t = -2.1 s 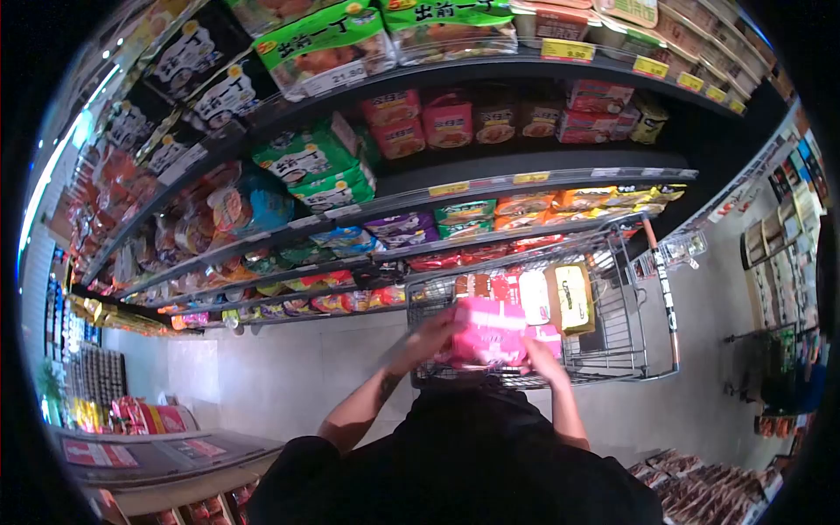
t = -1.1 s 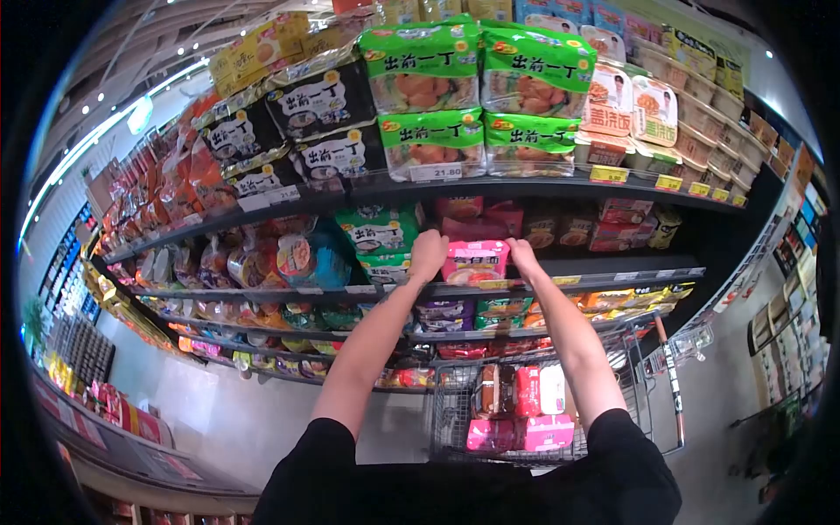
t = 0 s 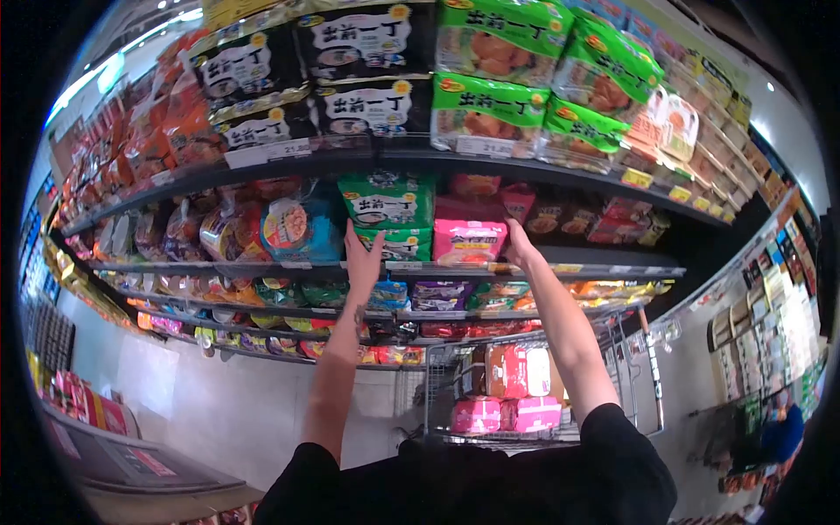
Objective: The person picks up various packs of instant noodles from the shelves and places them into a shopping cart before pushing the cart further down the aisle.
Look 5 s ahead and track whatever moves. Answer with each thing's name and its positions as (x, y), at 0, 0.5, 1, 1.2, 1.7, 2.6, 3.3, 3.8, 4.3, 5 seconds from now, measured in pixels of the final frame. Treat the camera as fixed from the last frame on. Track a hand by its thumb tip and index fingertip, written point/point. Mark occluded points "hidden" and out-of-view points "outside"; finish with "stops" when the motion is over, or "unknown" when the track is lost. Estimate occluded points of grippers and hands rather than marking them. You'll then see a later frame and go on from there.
pink noodle multipack: (533, 415) (532, 415) (526, 417) (521, 416) (514, 413) (519, 291) (479, 201) stops
left hand: (380, 235)/(348, 221) (400, 325)/(399, 324) (431, 433)/(418, 431) (427, 439)/(413, 438) (432, 436)/(420, 442) (466, 313)/(489, 309) (453, 236)/(450, 226) (438, 403)/(442, 398) (438, 409)/(439, 407) (458, 420)/(449, 420)
right hand: (504, 215)/(489, 219) (564, 401)/(561, 400) (544, 416)/(548, 420) (539, 417)/(542, 418) (539, 410)/(539, 415) (571, 271)/(567, 281) (533, 169)/(526, 175) (524, 173)/(514, 174) (552, 244)/(544, 246) (572, 461)/(567, 465)

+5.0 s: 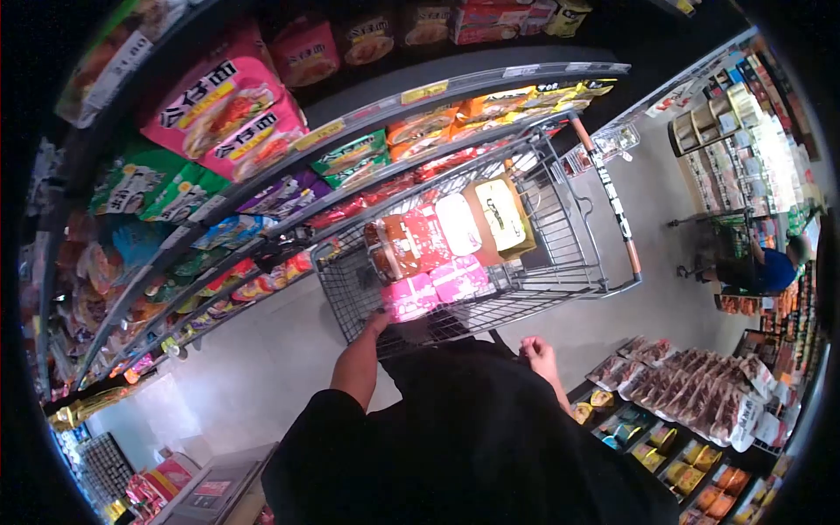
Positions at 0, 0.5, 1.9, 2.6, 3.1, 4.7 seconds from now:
pink noodle multipack: (409, 298) (412, 297) (451, 224) (383, 68) (364, 75) (342, 90)
left hand: (390, 308)/(385, 309) (398, 309)/(393, 309) (382, 207)/(392, 221) (314, 54)/(310, 75) (366, 257)/(363, 252) (395, 422)/(391, 415)
right hand: (527, 340)/(524, 344) (553, 335)/(549, 336) (518, 186)/(497, 180) (421, 34)/(416, 51) (405, 26)/(388, 48) (466, 279)/(477, 281)

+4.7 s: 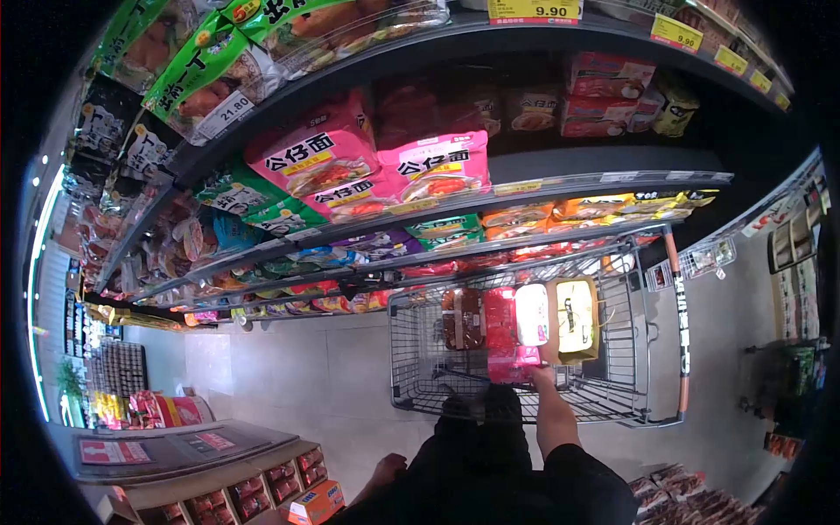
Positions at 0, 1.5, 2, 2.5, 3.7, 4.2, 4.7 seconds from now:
pink noodle multipack: (513, 364) (482, 381) (599, 239) (494, 105) (431, 113) (435, 111) (415, 117)
metal shopping cart: (535, 335) (535, 335) (535, 335) (535, 335) (535, 335) (506, 355) (480, 371)
left hand: (404, 468)/(404, 461) (420, 356)/(454, 347) (526, 215)/(529, 197) (418, 105)/(427, 111) (406, 392)/(405, 384) (379, 414)/(378, 403) (367, 439)/(368, 439)
right hand: (525, 367)/(536, 372) (561, 399)/(554, 372) (644, 266)/(603, 249) (531, 85)/(500, 94) (489, 95)/(461, 100) (494, 104)/(464, 105) (468, 109)/(445, 113)

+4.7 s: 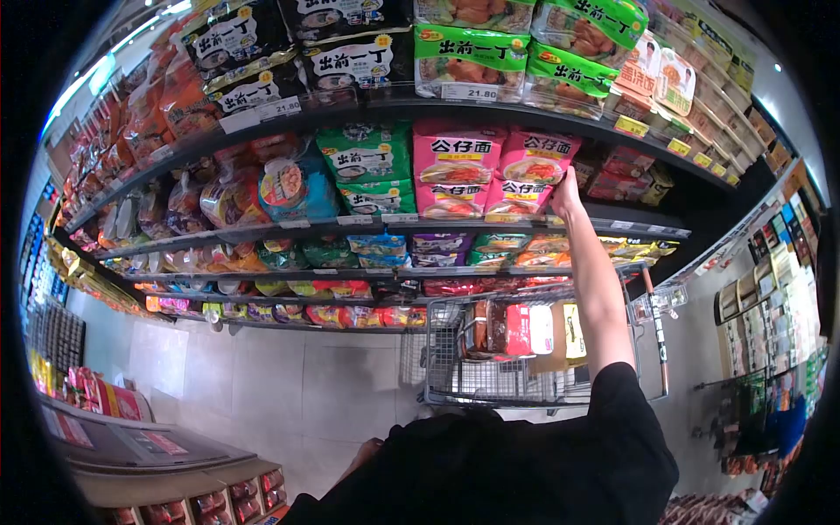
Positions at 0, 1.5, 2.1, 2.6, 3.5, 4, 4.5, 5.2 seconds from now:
brown noodle multipack: (487, 327) (487, 327) (487, 327) (516, 330) (537, 344) (632, 293) (609, 196) (585, 198)
metal shopping cart: (541, 345) (556, 343) (563, 345) (574, 346) stops
left hand: (385, 443)/(383, 444) (450, 394)/(429, 391) (474, 400)/(444, 397) (534, 345)/(528, 353) (558, 333)/(550, 343) (648, 270)/(646, 281) (592, 166)/(581, 175) (600, 246)/(593, 230)
right hand: (565, 163)/(545, 161) (658, 359)/(668, 349) (669, 360)/(674, 357) (676, 361)/(681, 361) (689, 348)/(692, 342) (666, 273)/(651, 280) (637, 182)/(630, 188) (614, 185)/(598, 189)

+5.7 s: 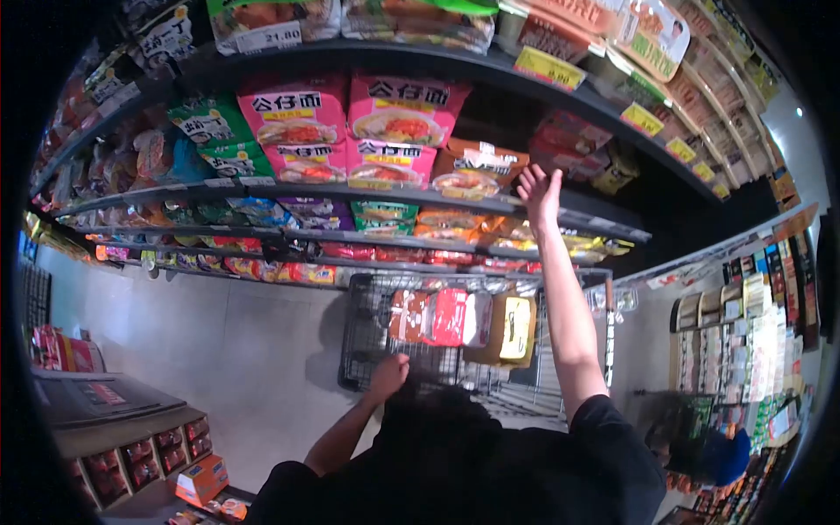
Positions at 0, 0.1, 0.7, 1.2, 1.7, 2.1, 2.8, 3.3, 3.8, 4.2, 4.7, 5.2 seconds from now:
brown noodle multipack: (411, 316) (411, 316) (411, 317) (403, 331) (487, 363) (542, 361) (590, 191) (509, 139) (510, 129) (501, 130) stops
left hand: (408, 364)/(406, 359) (404, 351)/(401, 348) (398, 329)/(400, 339) (398, 326)/(393, 333) (451, 360)/(455, 377) (502, 328)/(505, 349) (573, 203)/(565, 170) (477, 138)/(466, 113) (479, 151)/(477, 120) (452, 147)/(451, 124) (473, 165)/(470, 138) (449, 338)/(435, 333)
right hand: (556, 176)/(530, 169) (563, 219)/(539, 210) (513, 469)/(506, 471) (519, 440)/(514, 442) (527, 382)/(531, 345) (578, 364)/(554, 347) (603, 225)/(617, 187) (523, 150)/(522, 141) (521, 142)/(519, 147) (520, 143)/(517, 149) (540, 163)/(552, 147) (545, 405)/(544, 396)

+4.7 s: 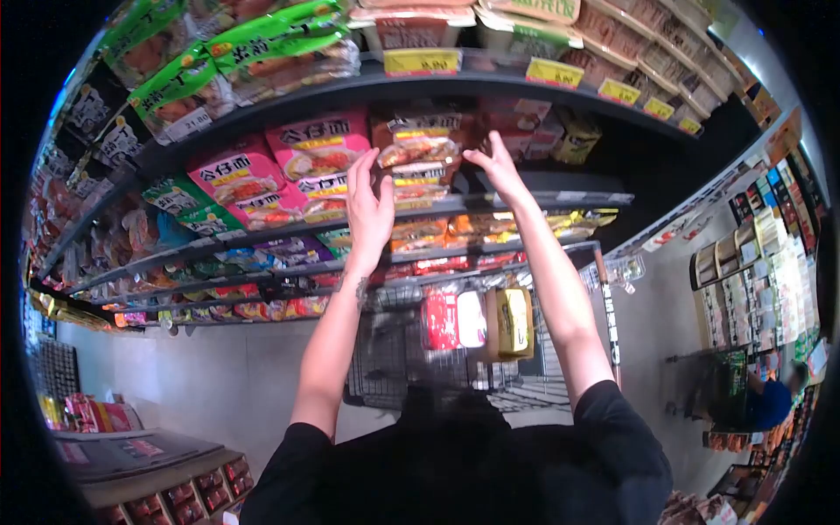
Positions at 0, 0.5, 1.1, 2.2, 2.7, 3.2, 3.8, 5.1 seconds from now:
red noodle multipack: (441, 320) (441, 320) (435, 319) (516, 325) (509, 172) (497, 173) (482, 172) (467, 169)
red noodle multipack: hidden hidden hidden hidden (463, 325) (463, 325) (437, 322) (429, 331)
left hand: (387, 178)/(376, 154) (445, 344)/(431, 342) (438, 337)/(443, 345) (520, 314)/(511, 327) (518, 161)/(505, 168) (490, 155)/(481, 159) (445, 346)/(440, 347) (428, 329)/(428, 332)
right hand: (469, 154)/(484, 134) (548, 396)/(546, 387) (584, 416)/(581, 403) (587, 303)/(579, 325) (588, 174)/(577, 186) (551, 151)/(548, 163) (535, 151)/(536, 166) (560, 413)/(561, 419)

